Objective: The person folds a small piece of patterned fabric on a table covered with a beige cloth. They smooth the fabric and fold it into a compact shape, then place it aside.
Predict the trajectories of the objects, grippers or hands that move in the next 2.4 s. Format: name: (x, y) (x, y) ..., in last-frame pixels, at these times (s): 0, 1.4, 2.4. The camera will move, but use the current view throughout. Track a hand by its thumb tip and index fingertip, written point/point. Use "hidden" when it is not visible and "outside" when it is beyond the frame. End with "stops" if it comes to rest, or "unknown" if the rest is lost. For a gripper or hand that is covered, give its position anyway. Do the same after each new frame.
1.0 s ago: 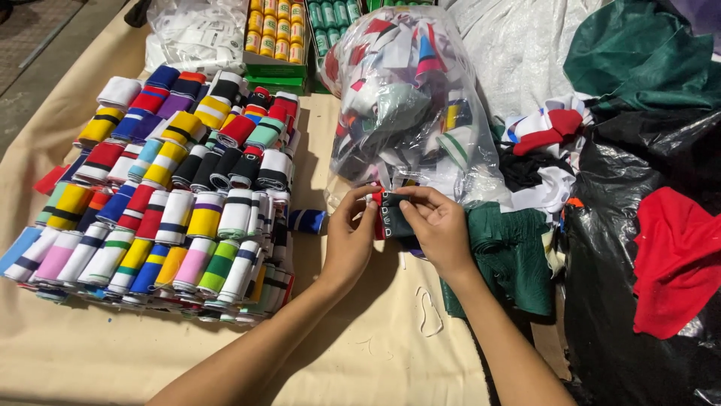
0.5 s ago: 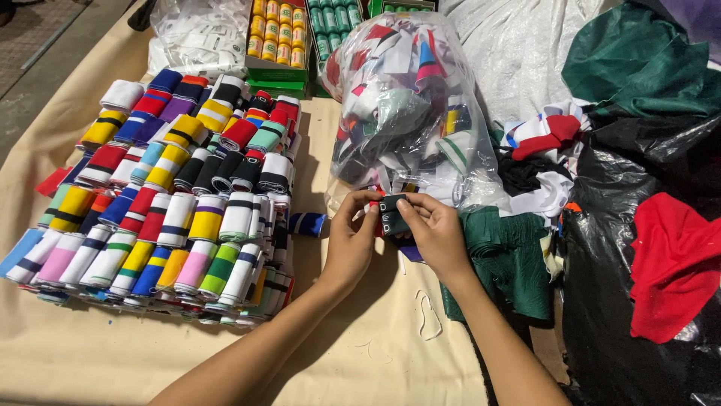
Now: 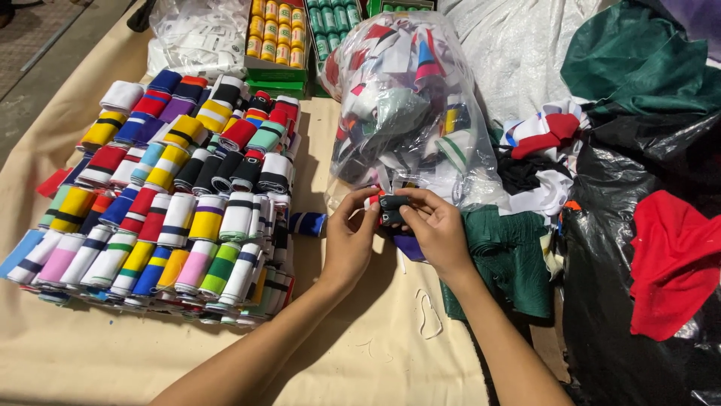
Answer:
left hand: (376, 204)/(378, 186) (385, 208)/(385, 191) (388, 221)/(388, 203)

